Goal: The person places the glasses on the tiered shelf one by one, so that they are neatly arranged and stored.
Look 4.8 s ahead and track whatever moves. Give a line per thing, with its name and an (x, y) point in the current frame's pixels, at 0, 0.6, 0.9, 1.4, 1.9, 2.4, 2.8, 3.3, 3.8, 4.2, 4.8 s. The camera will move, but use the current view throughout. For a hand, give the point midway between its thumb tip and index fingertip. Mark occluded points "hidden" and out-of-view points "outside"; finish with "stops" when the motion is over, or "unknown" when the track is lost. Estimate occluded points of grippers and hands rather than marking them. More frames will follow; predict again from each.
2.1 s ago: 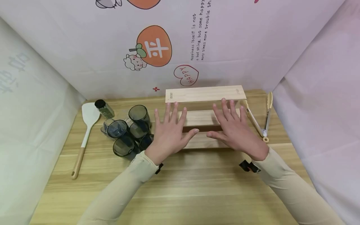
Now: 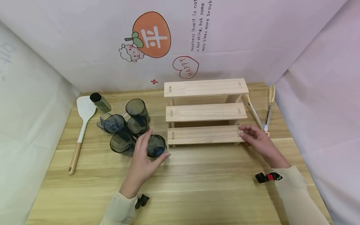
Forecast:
tall blue-gray glass: (157, 148) (156, 145) (156, 146) (157, 145) (168, 124) (222, 87) (240, 69) (245, 69) stops
left hand: (164, 142) (164, 142) (163, 143) (165, 141) (179, 120) (234, 77) (254, 55) (260, 56) (253, 53) (206, 88) (126, 139)

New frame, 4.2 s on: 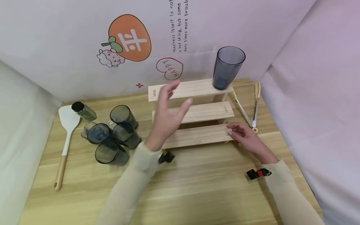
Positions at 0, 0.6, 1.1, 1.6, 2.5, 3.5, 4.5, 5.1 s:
tall blue-gray glass: (111, 154) (111, 154) (109, 152) (112, 154) (113, 154) (118, 154) (170, 97) (193, 71)
left hand: (187, 91) (111, 148) (114, 149) (115, 150) (119, 148) (125, 148) (181, 90) (203, 59)

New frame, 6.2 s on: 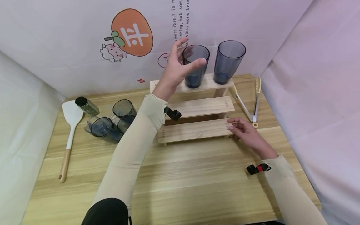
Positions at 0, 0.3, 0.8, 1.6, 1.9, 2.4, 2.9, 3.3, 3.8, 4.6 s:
tall blue-gray glass: (128, 128) (128, 128) (128, 128) (135, 135) (135, 135) (136, 135) (137, 134) (138, 131) (138, 96) (158, 70)
left hand: (198, 50) (172, 71) (137, 120) (139, 130) (140, 128) (141, 130) (142, 129) (143, 124) (144, 87) (165, 58)

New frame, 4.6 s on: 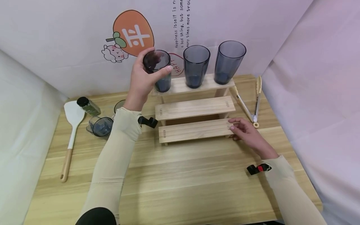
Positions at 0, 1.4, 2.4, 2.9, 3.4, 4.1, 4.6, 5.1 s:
smoky gray glass: (125, 112) (125, 112) (141, 123) (140, 124) (140, 124) (139, 127) (141, 119) (188, 102)
left hand: (166, 58) (135, 98) (148, 116) (144, 118) (144, 118) (144, 119) (149, 113) (197, 94)

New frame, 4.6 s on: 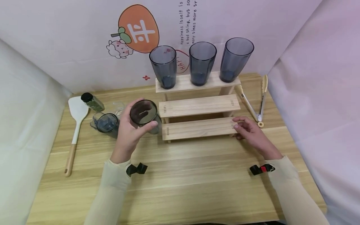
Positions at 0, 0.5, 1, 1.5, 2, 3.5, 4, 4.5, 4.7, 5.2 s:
smoky gray glass: (146, 116) (193, 100) (222, 90) (231, 89) stops
smoky gray glass: (109, 125) (109, 125) (109, 125) (109, 125) (109, 125) (113, 126) (114, 126) (115, 126) stops
left hand: (153, 110) (202, 93) (231, 82) (241, 82) (241, 82) (116, 118) (116, 121) (117, 120) (119, 120) (121, 119)

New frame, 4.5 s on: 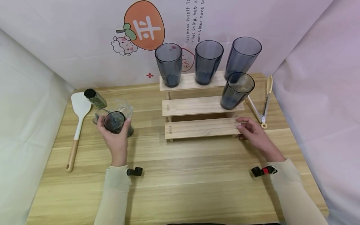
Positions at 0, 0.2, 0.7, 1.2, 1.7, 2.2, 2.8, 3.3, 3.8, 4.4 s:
smoky gray glass: (118, 124) (119, 124) (120, 123) (128, 117) (155, 100) (169, 96) stops
small clear glass cup: (125, 109) (125, 109) (125, 109) (125, 109) (125, 109) (125, 109) (125, 109) (125, 109) (123, 109) (135, 113)
left hand: (120, 117) (122, 117) (124, 116) (134, 110) (162, 92) (176, 86) (177, 87) (148, 100) (124, 102) (137, 105)

